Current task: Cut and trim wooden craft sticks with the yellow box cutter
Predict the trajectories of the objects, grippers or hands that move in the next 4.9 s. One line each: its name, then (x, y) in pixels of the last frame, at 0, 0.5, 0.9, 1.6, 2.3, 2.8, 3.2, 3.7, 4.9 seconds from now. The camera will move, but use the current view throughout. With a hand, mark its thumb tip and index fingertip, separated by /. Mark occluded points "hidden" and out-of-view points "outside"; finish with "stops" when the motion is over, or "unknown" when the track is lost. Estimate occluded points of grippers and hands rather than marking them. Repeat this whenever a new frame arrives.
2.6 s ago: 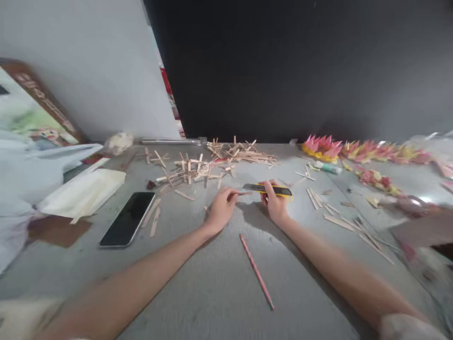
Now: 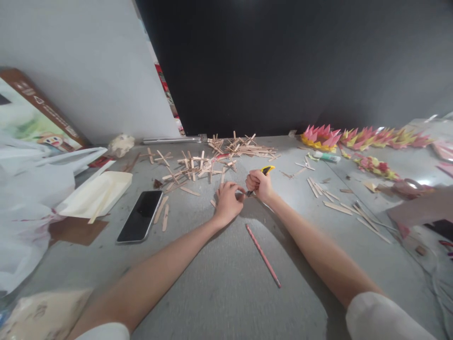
yellow and black box cutter: (261, 177) (261, 175) (261, 174) (267, 182) (252, 185) (252, 191) stops
wooden craft stick: (244, 194) (244, 193) (243, 190) (241, 184) (224, 177) (227, 178) (227, 184) stops
left hand: (241, 197)/(244, 194) (233, 190)/(240, 187) (232, 190)/(238, 186) (226, 185)/(229, 180) (229, 184)/(228, 177) (231, 184)/(230, 177) (231, 185)/(233, 182) (232, 186)/(231, 177) (232, 191)/(231, 176)
right hand: (249, 172)/(261, 181) (249, 174)/(261, 180) (247, 174)/(259, 180) (271, 175)/(265, 175) (254, 189)/(254, 185) (253, 196)/(248, 189) (251, 200)/(245, 189) stops

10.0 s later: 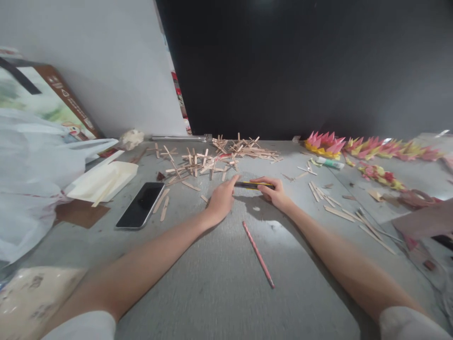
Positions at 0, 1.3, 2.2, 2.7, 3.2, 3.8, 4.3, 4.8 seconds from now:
yellow and black box cutter: hidden (273, 169) (272, 171) (272, 171) (271, 170) (270, 170) (262, 177) (256, 186)
wooden craft stick: hidden (246, 185) (250, 199) (248, 200) (250, 199) (240, 184) (233, 182) (229, 177)
left hand: (229, 197)/(241, 179) (261, 193)/(257, 193) (269, 204)/(260, 212) (273, 207)/(251, 216) (271, 207)/(264, 211) (251, 192)/(245, 193) (239, 180)/(235, 182) (241, 183)/(234, 180)

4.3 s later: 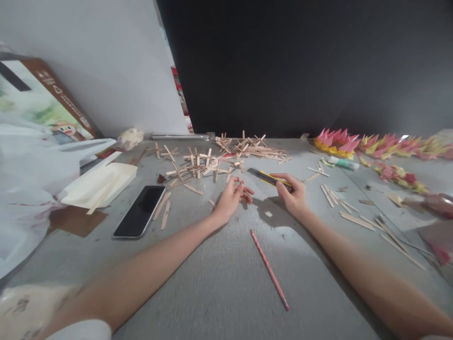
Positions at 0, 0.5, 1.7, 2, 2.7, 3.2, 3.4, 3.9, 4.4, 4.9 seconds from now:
yellow and black box cutter: (271, 179) (264, 189) (264, 192) (264, 188) (264, 187) stops
wooden craft stick: (239, 185) (235, 179) (237, 179) (236, 179) (238, 173) stops
right hand: (277, 182)/(271, 178) (267, 193)/(260, 187) (265, 198)/(258, 190) (267, 191)/(260, 187) unknown

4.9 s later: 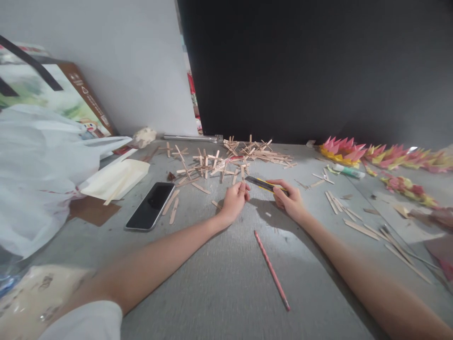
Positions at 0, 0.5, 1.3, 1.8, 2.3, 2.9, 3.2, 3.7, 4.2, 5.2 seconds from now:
left hand: (246, 180)/(249, 192) (246, 181)/(250, 190) (249, 183)/(249, 197) (249, 187)/(250, 199) (249, 187)/(250, 199) (249, 187)/(251, 191) (247, 186)/(249, 191) (245, 189)/(243, 175) (246, 189)/(246, 176) (248, 190)/(242, 175)

